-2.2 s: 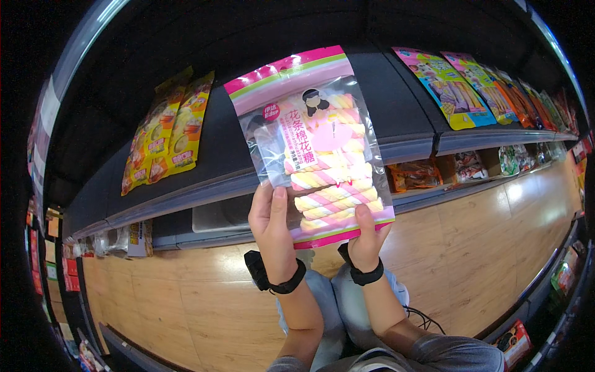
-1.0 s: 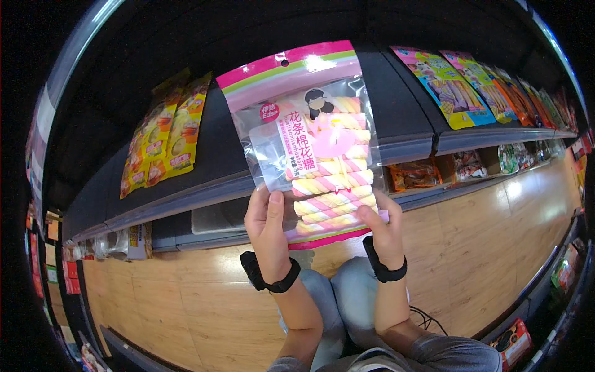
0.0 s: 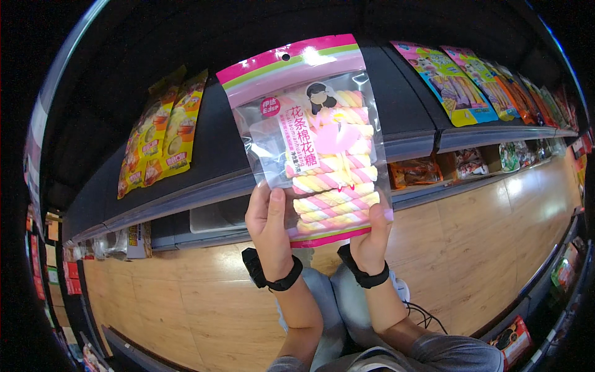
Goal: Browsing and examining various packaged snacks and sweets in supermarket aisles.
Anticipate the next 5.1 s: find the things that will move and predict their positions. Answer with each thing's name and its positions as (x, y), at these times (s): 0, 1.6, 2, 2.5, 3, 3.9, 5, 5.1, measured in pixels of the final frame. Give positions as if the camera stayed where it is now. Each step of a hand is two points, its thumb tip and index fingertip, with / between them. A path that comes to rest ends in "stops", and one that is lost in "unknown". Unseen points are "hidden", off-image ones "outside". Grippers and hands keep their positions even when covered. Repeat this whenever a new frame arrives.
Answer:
pink-topped bag of twisted marshmallows: (311, 144) (322, 141) (327, 145) (329, 145) (329, 141) (334, 140) (326, 156) (327, 156)
left hand: (278, 191)/(276, 171) (281, 210)/(275, 182) (290, 206)/(285, 181) (291, 203)/(291, 181) (290, 203)/(288, 179) (299, 203)/(292, 178) (327, 227)/(318, 190) (327, 228)/(322, 197)
right hand: (377, 206)/(360, 181) (352, 230)/(366, 203) (362, 216)/(369, 195) (352, 218)/(364, 195) (335, 226)/(347, 200) (326, 224)/(335, 202) (375, 211)/(373, 191) (377, 211)/(375, 191)

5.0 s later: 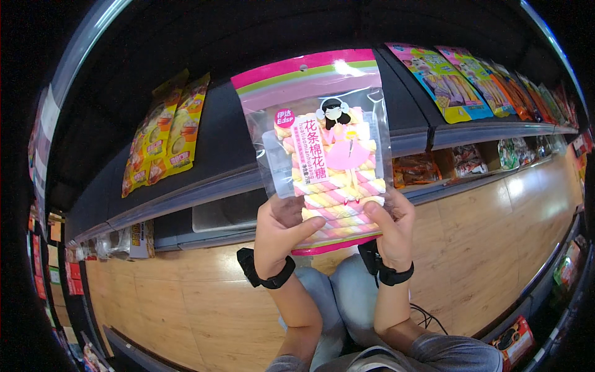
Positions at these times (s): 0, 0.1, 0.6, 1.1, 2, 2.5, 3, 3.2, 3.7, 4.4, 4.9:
pink-topped bag of twisted marshmallows: (319, 153) (320, 154) (325, 159) (316, 158) (325, 161) (314, 160) (312, 161) (319, 165) (324, 168) (327, 167) (326, 173)
left hand: (320, 222)/(312, 186) (320, 223)/(316, 193) (324, 227)/(320, 207) (324, 223)/(316, 197) (321, 220)/(312, 196) (316, 216)/(307, 193) (320, 220)/(310, 196) (323, 221)/(315, 199) (326, 225)/(320, 204) (312, 212)/(308, 191) (314, 213)/(308, 193)
right hand: (367, 206)/(365, 187) (369, 205)/(367, 187) (357, 221)/(354, 198) (345, 224)/(347, 201) (361, 217)/(361, 191) (357, 211)/(356, 194) (351, 215)/(351, 195) (343, 222)/(344, 199) (345, 225)/(344, 206) (362, 214)/(360, 190) (358, 208)/(355, 192)

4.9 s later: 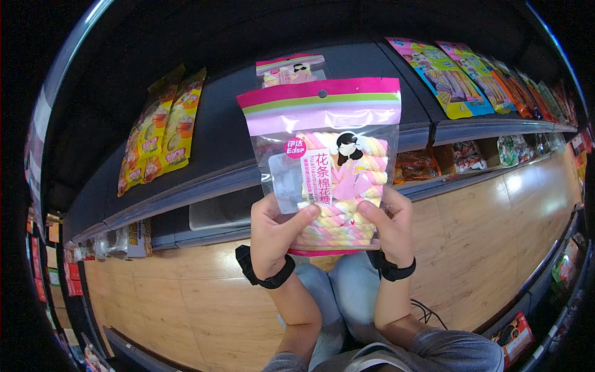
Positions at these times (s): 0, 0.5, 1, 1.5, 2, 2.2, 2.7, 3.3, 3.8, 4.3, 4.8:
pink-topped bag of twisted marshmallows: (327, 168) (317, 172) (327, 178) (329, 183) (321, 179) (320, 179) (315, 180) (323, 183) (327, 182) (331, 187) (333, 188)
left hand: (316, 210)/(309, 189) (320, 215)/(314, 198) (330, 219)/(321, 194) (330, 223)/(322, 198) (312, 217)/(303, 193) (316, 215)/(307, 191) (317, 216)/(309, 196) (320, 215)/(313, 197) (324, 220)/(318, 201) (325, 223)/(320, 206) (332, 221)/(327, 203)
right hand: (360, 205)/(356, 188) (346, 217)/(344, 196) (344, 222)/(343, 204) (342, 223)/(342, 206) (359, 210)/(360, 189) (360, 206)/(359, 191) (353, 210)/(354, 193) (344, 221)/(342, 203) stops

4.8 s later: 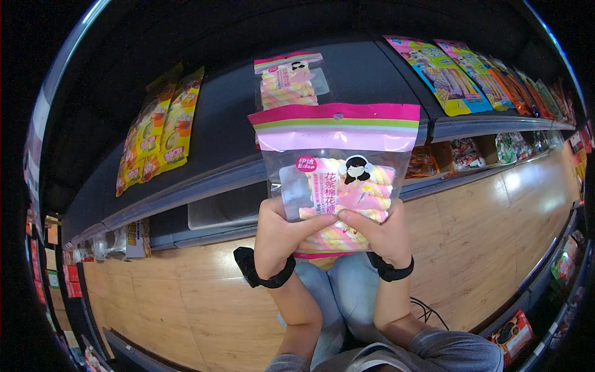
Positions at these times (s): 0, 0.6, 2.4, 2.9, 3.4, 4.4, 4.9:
pink-topped bag of twisted marshmallows: (333, 184) (325, 182) (330, 189) (335, 202) (336, 200) (338, 194) (332, 187)
left hand: (332, 218)/(327, 200) (322, 215)/(315, 195) (327, 211)/(320, 195) (324, 210)/(317, 193) (329, 210)/(321, 190) (328, 209)/(322, 189) (317, 200)/(311, 183)
right hand: (344, 215)/(344, 199) (360, 199)/(356, 183) (340, 211)/(341, 198) (352, 206)/(350, 192) (351, 203)/(350, 194) (348, 205)/(348, 194) (351, 201)/(348, 187)

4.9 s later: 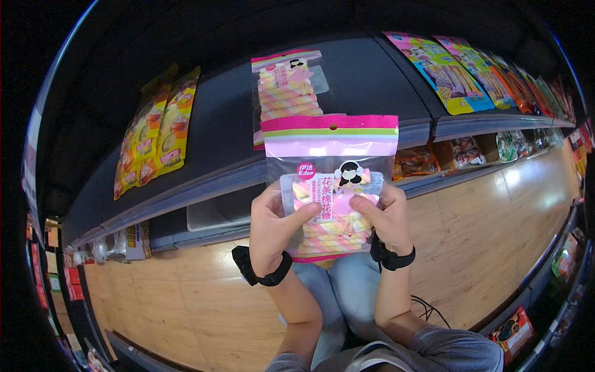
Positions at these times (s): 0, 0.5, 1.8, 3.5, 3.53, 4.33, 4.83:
pink-topped bag of twisted marshmallows: (331, 190) (333, 204) (332, 210) (314, 160) (314, 161) (371, 85) (363, 85)
left hand: (316, 204)/(310, 186) (313, 207)/(309, 198) (328, 215)/(323, 203) (318, 205)/(291, 168) (318, 204)/(290, 167) (255, 181)/(263, 160) (239, 194)/(247, 173)
right hand: (351, 204)/(348, 189) (352, 208)/(350, 195) (344, 212)/(343, 205) (349, 211)/(345, 189) (348, 212)/(345, 189) (401, 107)/(409, 86) (386, 85)/(407, 58)

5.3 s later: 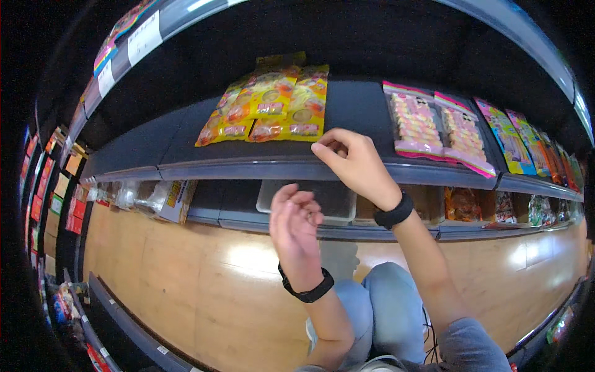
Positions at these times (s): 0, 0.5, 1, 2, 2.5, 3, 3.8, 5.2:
orange-topped chicken foot packet: (404, 215) (404, 215) (397, 211) (382, 204) (381, 218) (423, 182) (440, 173) (443, 173)
left hand: (288, 203)/(290, 188) (276, 210)/(275, 199) (435, 206)/(438, 215) (390, 184)/(389, 181) (387, 216)/(388, 207) (425, 178)/(420, 163) (431, 164)/(437, 166) (429, 164)/(437, 160)
right hand: (321, 153)/(327, 151) (321, 231)/(325, 230) (388, 213)/(386, 217) (388, 206)/(390, 209) (378, 239)/(374, 237) (423, 214)/(417, 218) (436, 202)/(429, 209) (442, 200)/(429, 205)

